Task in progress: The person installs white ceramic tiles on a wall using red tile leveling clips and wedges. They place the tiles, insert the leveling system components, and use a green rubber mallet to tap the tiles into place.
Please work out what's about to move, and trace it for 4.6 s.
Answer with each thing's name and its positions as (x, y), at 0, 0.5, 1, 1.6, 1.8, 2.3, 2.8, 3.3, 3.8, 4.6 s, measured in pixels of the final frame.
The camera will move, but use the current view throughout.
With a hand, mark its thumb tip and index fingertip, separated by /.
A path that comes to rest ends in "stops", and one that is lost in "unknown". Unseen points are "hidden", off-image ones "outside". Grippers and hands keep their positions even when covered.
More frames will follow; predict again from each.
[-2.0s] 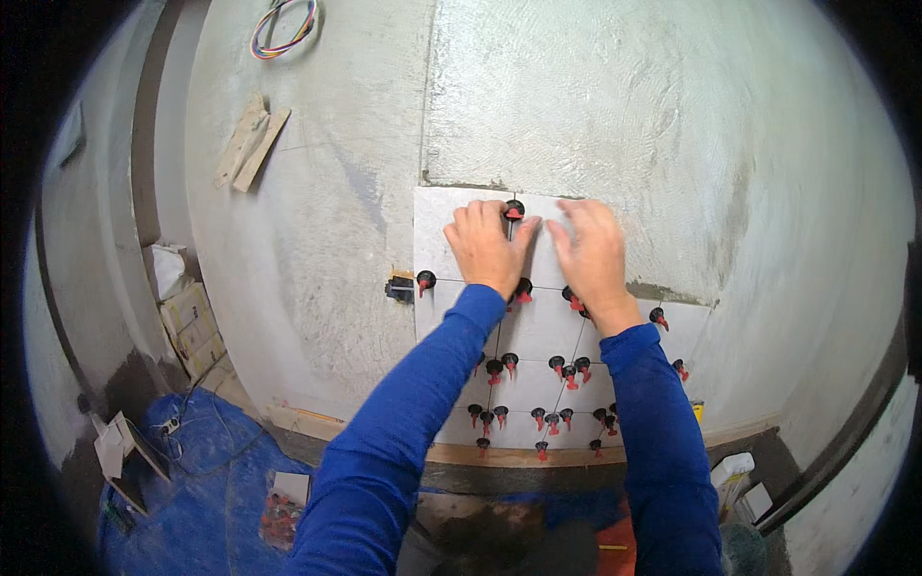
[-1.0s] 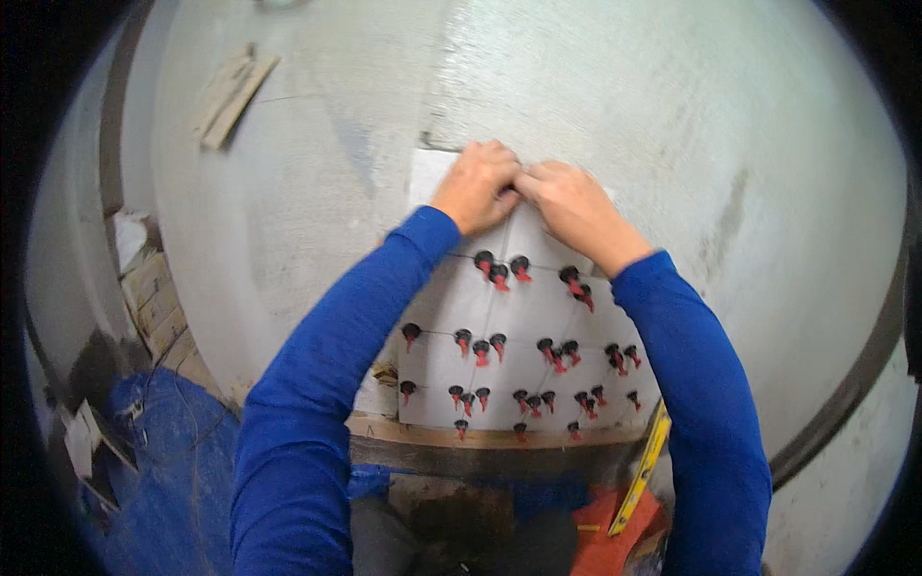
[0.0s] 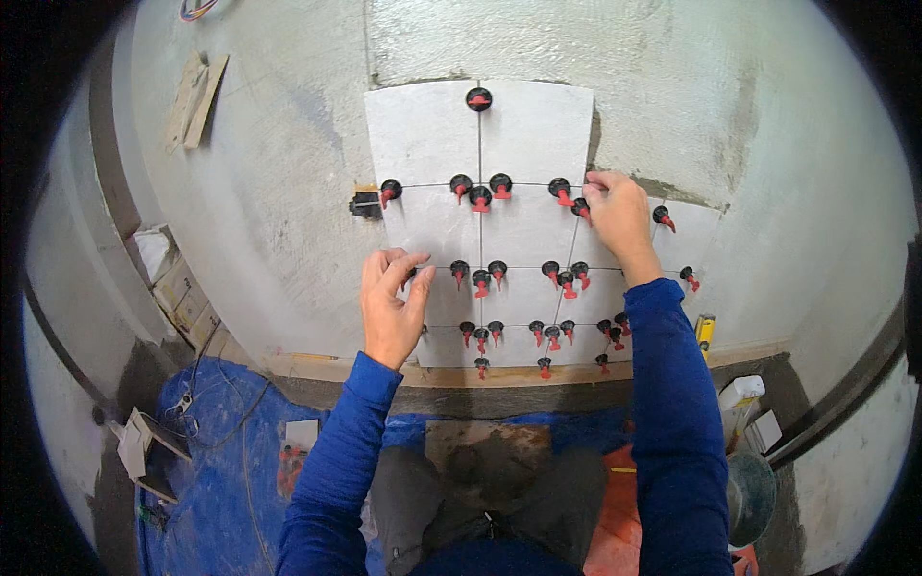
left hand: (428, 276)/(421, 261) (398, 301)/(395, 287) (536, 205)/(558, 216) (545, 192)/(559, 203) (544, 192)/(560, 201) (550, 190)/(579, 194) (551, 187)/(582, 190) (555, 182)/(558, 192) (564, 211)/(545, 206) (550, 206)/(547, 183)
right hand: (587, 186)/(591, 178) (589, 185)/(590, 181) (575, 181)/(583, 192) (561, 205)/(579, 197) (562, 206)/(581, 200) (561, 202)/(579, 196) (564, 201)/(579, 199) (558, 205)/(582, 185) stops

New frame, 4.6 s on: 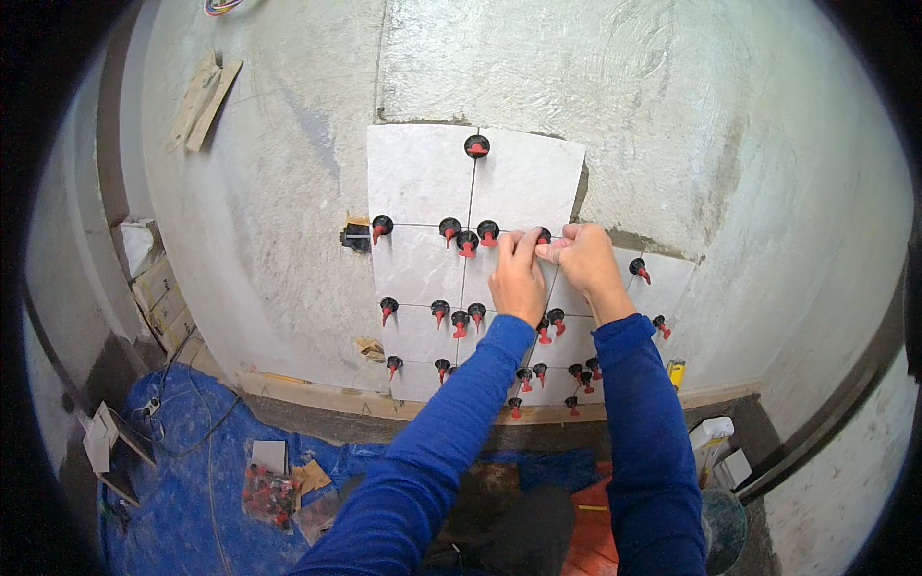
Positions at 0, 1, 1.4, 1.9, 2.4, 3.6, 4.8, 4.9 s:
left hand: (532, 253)/(532, 231) (540, 251)/(539, 231) (538, 255)/(531, 235) (550, 248)/(532, 249) (552, 245)/(532, 246) (558, 236)/(534, 239) (537, 252)/(542, 231) (544, 257)/(534, 240)
right hand: (539, 250)/(563, 234) (536, 246)/(561, 236) (539, 250)/(561, 252) (547, 249)/(562, 241) (546, 252)/(558, 255) (546, 247)/(570, 230) stops

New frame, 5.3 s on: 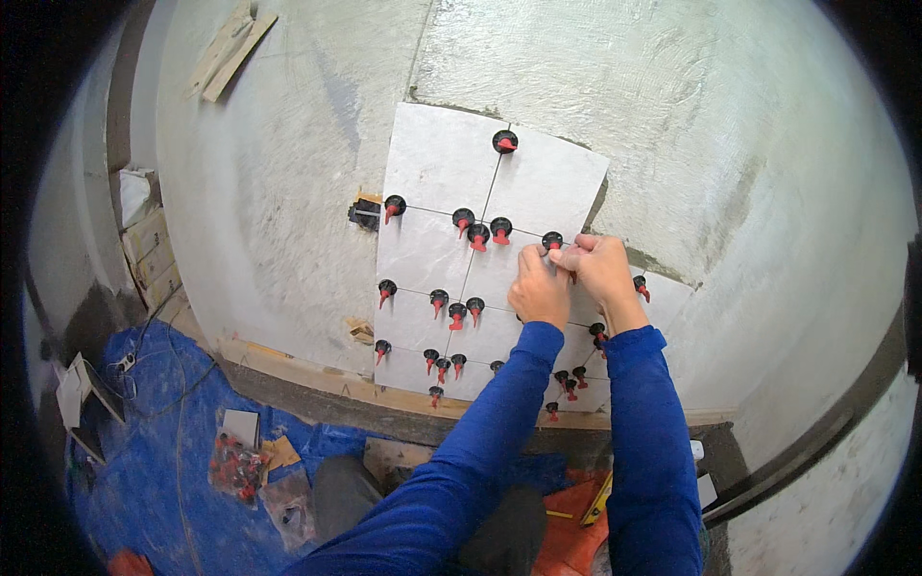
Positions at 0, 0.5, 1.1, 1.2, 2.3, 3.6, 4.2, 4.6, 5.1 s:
left hand: (559, 256)/(540, 252) (550, 266)/(533, 255) (518, 250)/(546, 230) (515, 247)/(543, 227) (542, 236)/(548, 235) (402, 169)/(397, 167) (401, 170)/(397, 171) (400, 171)/(395, 171) (400, 152)/(390, 151)
right hand: (553, 258)/(565, 260) (578, 268)/(596, 251) (558, 275)/(575, 263) (556, 274)/(573, 262) (550, 262)/(552, 258) (562, 468)/(566, 466) (573, 472)/(575, 471) (575, 468)/(578, 468) (582, 472)/(585, 470)

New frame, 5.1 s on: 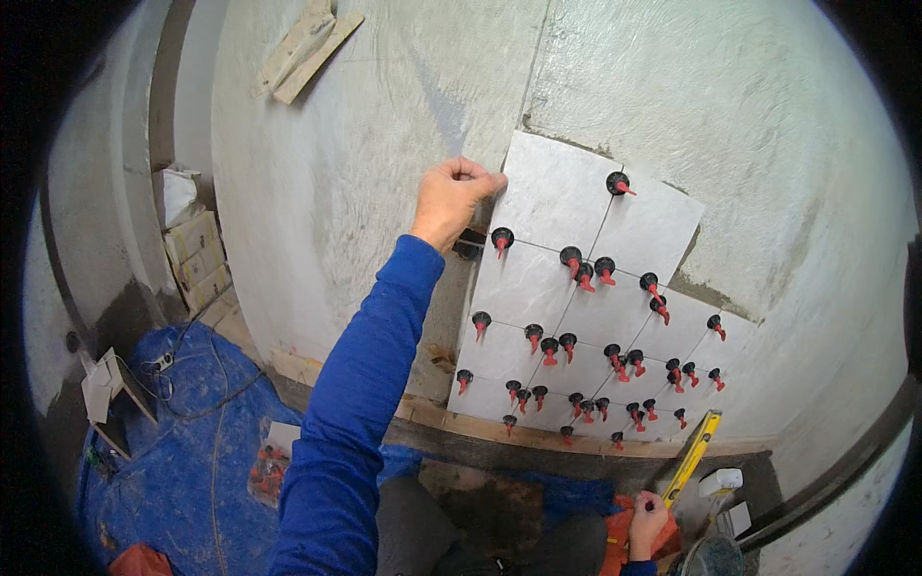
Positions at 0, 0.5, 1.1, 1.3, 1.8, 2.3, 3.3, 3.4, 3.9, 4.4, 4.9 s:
left hand: (503, 180)/(490, 178) (514, 153)/(502, 149) (511, 157)/(501, 153) (516, 154)/(504, 152) (503, 155)/(498, 150) (505, 193)/(527, 131) (505, 193)/(528, 128) (504, 194)/(526, 129) (498, 192)/(519, 124) (504, 186)/(522, 127) (491, 251)/(501, 231)
right hand: (639, 499)/(642, 497) (645, 517)/(647, 515) (645, 510)/(647, 510) (640, 506)/(642, 506) (640, 508)/(642, 507) (632, 515)/(633, 514) (632, 512)/(634, 512) (633, 512)/(634, 512) (629, 516)/(629, 515) (625, 488)/(630, 483) (581, 447)/(587, 437)

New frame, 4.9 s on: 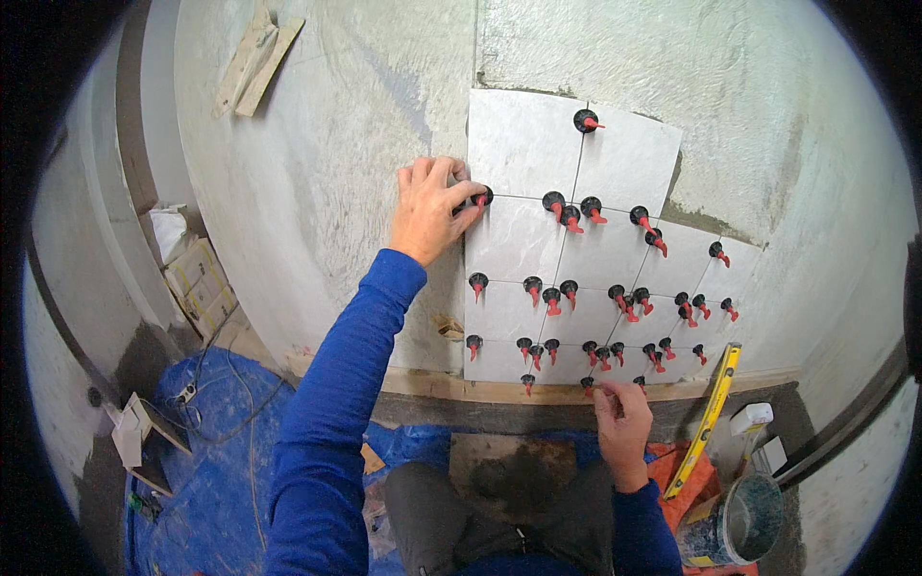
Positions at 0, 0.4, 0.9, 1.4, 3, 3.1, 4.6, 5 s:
left hand: (474, 212)/(480, 190) (471, 209)/(479, 191) (469, 205)/(476, 190) (449, 227)/(464, 196) (582, 216)/(597, 220) stops
right hand: (600, 395)/(605, 384) (483, 245)/(500, 237) (476, 214)/(482, 211) (512, 232)/(525, 227) (605, 216)/(606, 212) (604, 215)/(606, 211) (602, 218)/(604, 210) (607, 214)/(592, 204)

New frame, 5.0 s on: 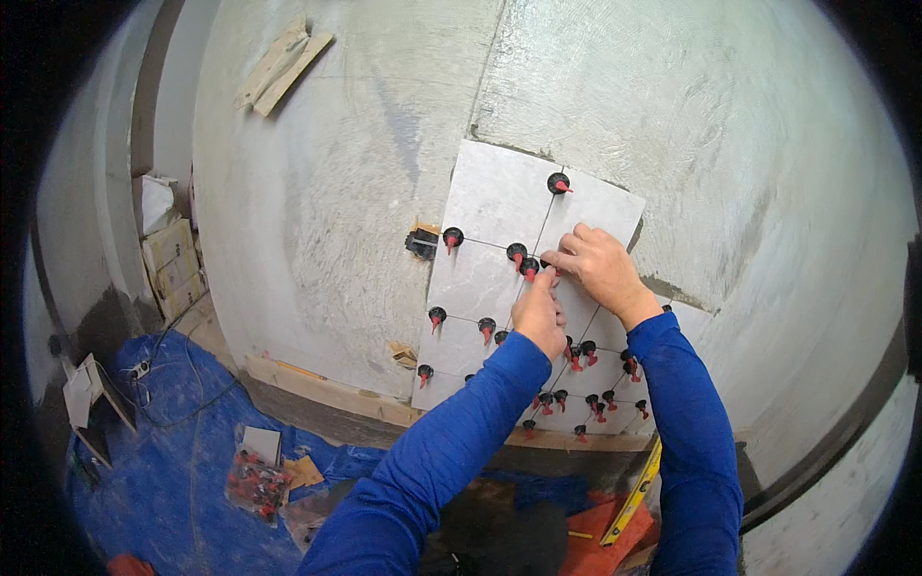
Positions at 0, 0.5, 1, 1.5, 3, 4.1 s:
left hand: (548, 267)/(555, 275) (547, 269)/(555, 273) (537, 265)/(551, 267) (531, 260)/(539, 272) (544, 273)/(537, 270) (544, 271)/(535, 273)
right hand: (565, 269)/(553, 259) (561, 271)/(559, 263) (556, 277)/(560, 275) (549, 271)/(554, 269) (540, 274)/(548, 263) (541, 272)/(546, 265)

